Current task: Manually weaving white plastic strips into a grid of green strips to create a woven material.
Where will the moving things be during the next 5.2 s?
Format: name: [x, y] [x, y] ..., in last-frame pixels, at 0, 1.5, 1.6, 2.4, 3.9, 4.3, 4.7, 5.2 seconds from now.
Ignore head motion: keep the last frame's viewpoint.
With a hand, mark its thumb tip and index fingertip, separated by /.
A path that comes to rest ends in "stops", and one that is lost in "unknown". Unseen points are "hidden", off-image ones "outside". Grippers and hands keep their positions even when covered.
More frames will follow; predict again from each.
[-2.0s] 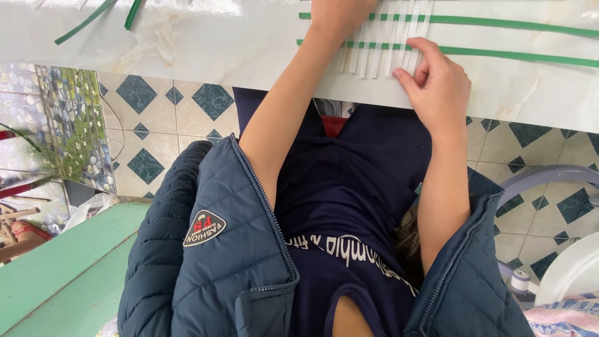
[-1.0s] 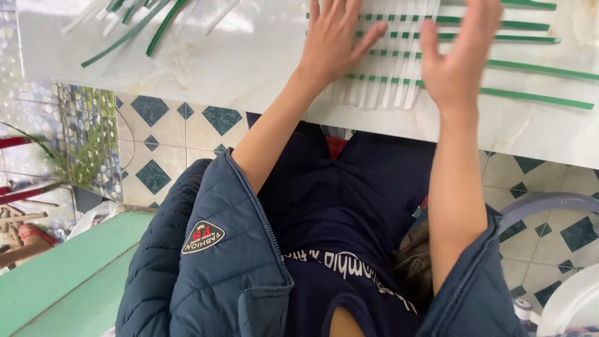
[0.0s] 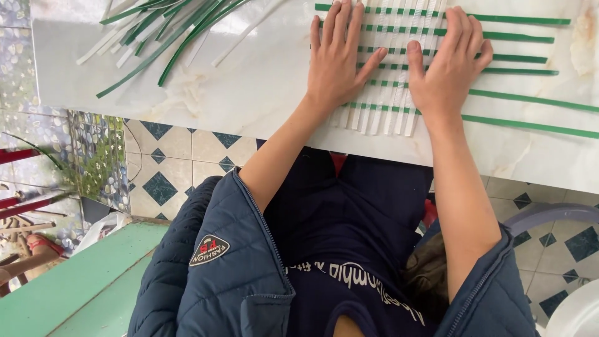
left hand: [386, 50]/[361, 4] [328, 100]/[356, 3] [327, 99]/[356, 3] [323, 41]/[329, 32] [323, 42]/outside [323, 43]/[334, 10] [323, 41]/[328, 22] [323, 36]/[327, 22]
right hand: [413, 39]/[447, 12] [427, 113]/[460, 9] [429, 112]/[457, 8] [448, 67]/[449, 52] [452, 52]/[473, 12] [454, 56]/outside [450, 54]/outside [450, 52]/[462, 25]

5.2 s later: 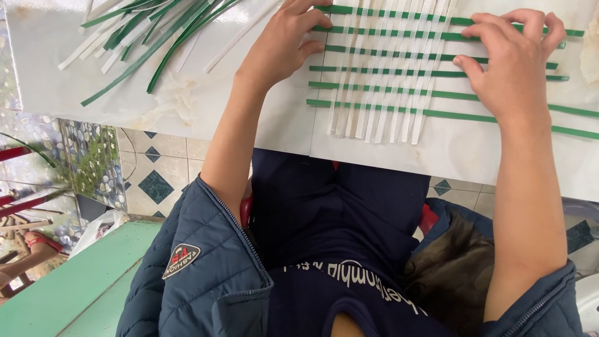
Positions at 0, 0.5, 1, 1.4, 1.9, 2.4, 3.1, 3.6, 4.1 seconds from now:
left hand: [321, 43]/[326, 30] [321, 45]/[326, 29] [320, 46]/[325, 29] [321, 46]/[326, 28] [319, 48]/[335, 16] [323, 75]/[331, 28] [323, 69]/[330, 25] [325, 65]/[342, 32] [327, 63]/[345, 36]
right hand: [455, 58]/[470, 30] [457, 57]/[464, 37] [455, 58]/[464, 40] [455, 57]/[463, 41] [456, 59]/[467, 23] [451, 75]/[467, 30] [441, 77]/[449, 38] [444, 77]/[441, 39] [447, 76]/[442, 41]

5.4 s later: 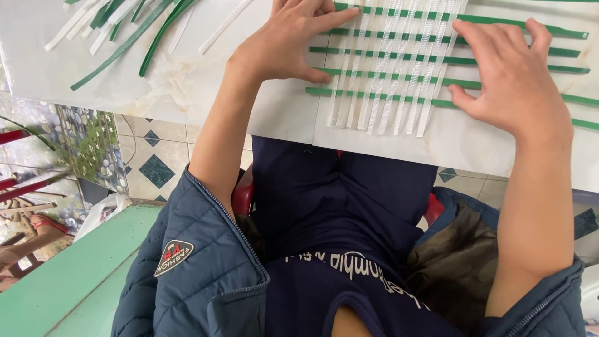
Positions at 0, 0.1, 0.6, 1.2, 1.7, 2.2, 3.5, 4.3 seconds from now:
left hand: [330, 79]/[355, 12] [329, 78]/[355, 13] [330, 80]/[355, 11] [319, 51]/[341, 19] [317, 47]/[340, 21] [318, 46]/[341, 22] [322, 91]/[341, 27] [336, 97]/[343, 39]
right hand: [453, 90]/[457, 28] [452, 89]/[457, 27] [451, 90]/[456, 26] [465, 67]/[467, 22] [451, 61]/[455, 59] [458, 67]/[453, 64] [437, 103]/[447, 69] [434, 103]/[446, 63]

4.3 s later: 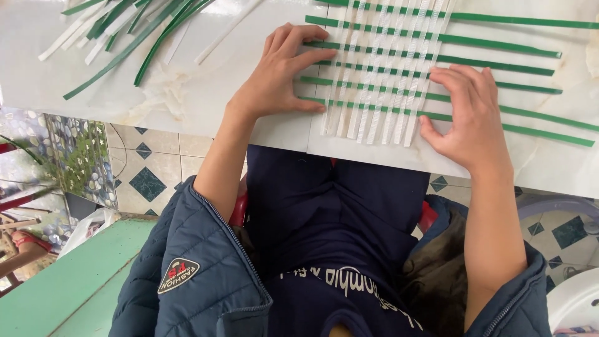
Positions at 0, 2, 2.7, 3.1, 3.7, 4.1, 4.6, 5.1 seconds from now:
white plastic strip: [229, 30] [263, 29] [258, 38] [230, 49] [421, 90] [473, 77] [446, 82] [448, 80]
left hand: [331, 111]/[336, 57] [236, 56]/[245, 46] [239, 61]/[246, 58] [210, 78]/[211, 76] [383, 147]/[388, 135] [379, 143]/[384, 125] [412, 224]/[408, 218] [414, 238]/[410, 231]
right hand: [424, 117]/[434, 80] outside outside outside/[406, 233] [398, 156]/[394, 159] [458, 134]/[455, 132] [437, 125]/[439, 122] [432, 125]/[439, 128]

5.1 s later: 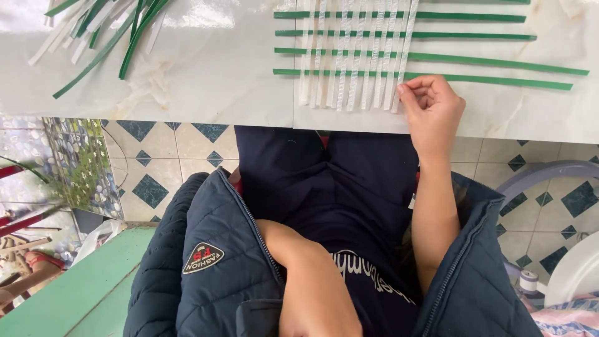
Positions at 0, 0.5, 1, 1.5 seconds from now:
white plastic strip: [409, 36] [410, 38] [431, 37] [451, 52]
left hand: [376, 178]/[374, 173] [360, 161]/[362, 156] [395, 214]/[397, 204] [392, 143]/[387, 139]
right hand: [402, 84]/[408, 87] [399, 86]/[404, 87] [423, 84]/[432, 69] [403, 117]/[411, 101]

